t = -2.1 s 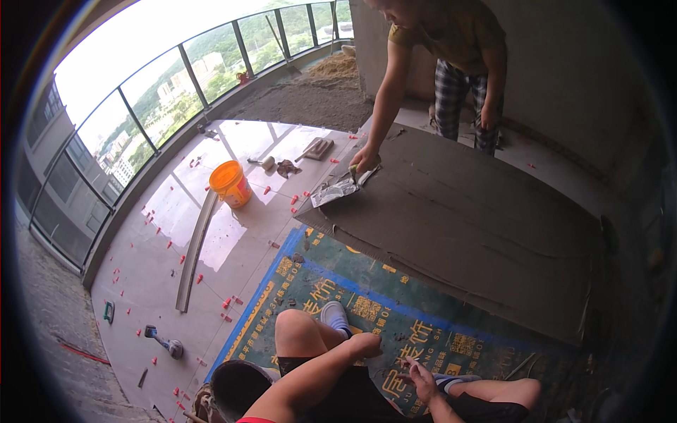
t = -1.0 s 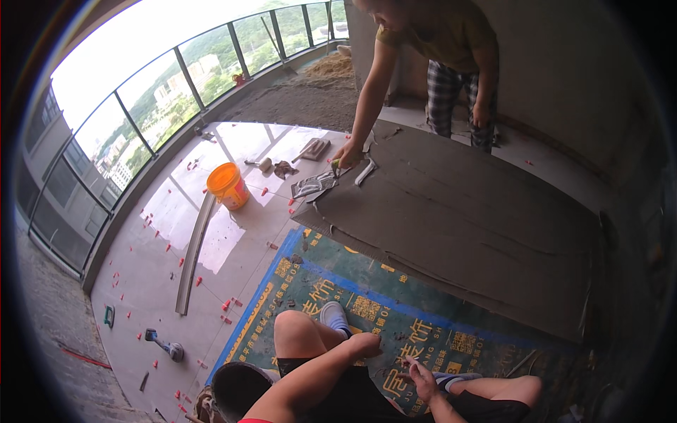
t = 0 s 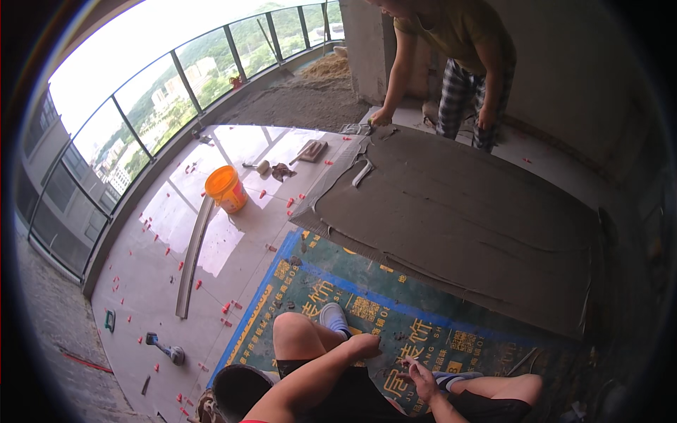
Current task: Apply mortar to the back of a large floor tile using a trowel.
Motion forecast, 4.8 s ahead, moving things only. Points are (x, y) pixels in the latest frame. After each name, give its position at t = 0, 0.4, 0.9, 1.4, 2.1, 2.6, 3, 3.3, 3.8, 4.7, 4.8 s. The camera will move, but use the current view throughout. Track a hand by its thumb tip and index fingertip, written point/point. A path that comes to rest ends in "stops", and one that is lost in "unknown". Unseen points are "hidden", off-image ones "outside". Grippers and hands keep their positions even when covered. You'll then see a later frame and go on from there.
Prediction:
cigarette: (406, 358) (407, 359) (409, 361) (407, 361) (406, 359) (408, 359) (404, 361) (400, 367) (402, 368) (410, 350) (422, 351)
left hand: (378, 354)/(372, 349) (379, 354)/(372, 349) (380, 353)/(371, 349) (380, 353)/(371, 350) (379, 354)/(370, 350) (377, 355)/(372, 352) (375, 356)/(371, 352) (366, 354)/(367, 353) (357, 350)/(355, 348) (353, 347)/(352, 345) (362, 351)/(362, 350)
right hand: (414, 365)/(407, 359) (414, 365)/(407, 359) (414, 366)/(407, 359) (413, 366)/(406, 360) (412, 365)/(405, 359) (411, 367)/(406, 360) (405, 368)/(400, 360) (395, 371)/(400, 365) (391, 372)/(396, 363) (393, 370)/(411, 351) (401, 371)/(422, 349)

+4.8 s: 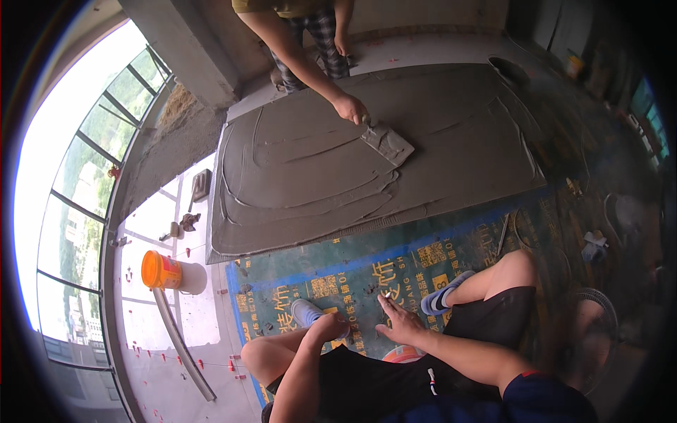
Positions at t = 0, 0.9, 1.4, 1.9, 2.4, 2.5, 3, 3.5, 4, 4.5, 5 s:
cigarette: (381, 297) (381, 325) (381, 325) (380, 326) (382, 326) (378, 327) (378, 326) (355, 323) outside hidden hidden
left hand: (339, 327)/(339, 326) (343, 330)/(340, 327) (337, 331)/(334, 331) (338, 331)/(338, 329) (338, 329)/(339, 328) (335, 330)/(337, 330) (336, 329)/(336, 328) (341, 326)/(342, 324) (351, 319)/(342, 320) stops
right hand: (376, 327)/(380, 296) (377, 334)/(379, 321) (378, 334)/(379, 323) (378, 334)/(379, 322) (375, 334)/(377, 322) (374, 335)/(375, 323) (373, 334)/(374, 323) (363, 338)/(359, 318) unknown

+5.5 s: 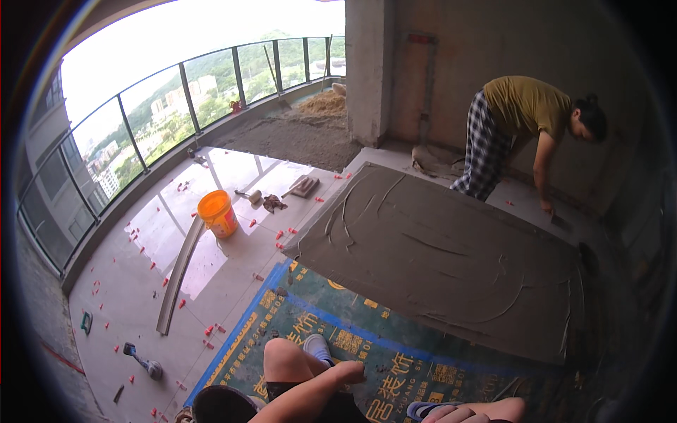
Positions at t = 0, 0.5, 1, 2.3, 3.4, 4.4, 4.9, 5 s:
cigarette: hidden hidden hidden (431, 363) (454, 363) stops
left hand: (364, 381)/(357, 376) (363, 380)/(356, 376) (363, 379)/(355, 375) (352, 379)/(348, 377) outside outside outside outside
right hand: outside outside outside (431, 366)/(436, 362) (454, 366)/(459, 363) stops

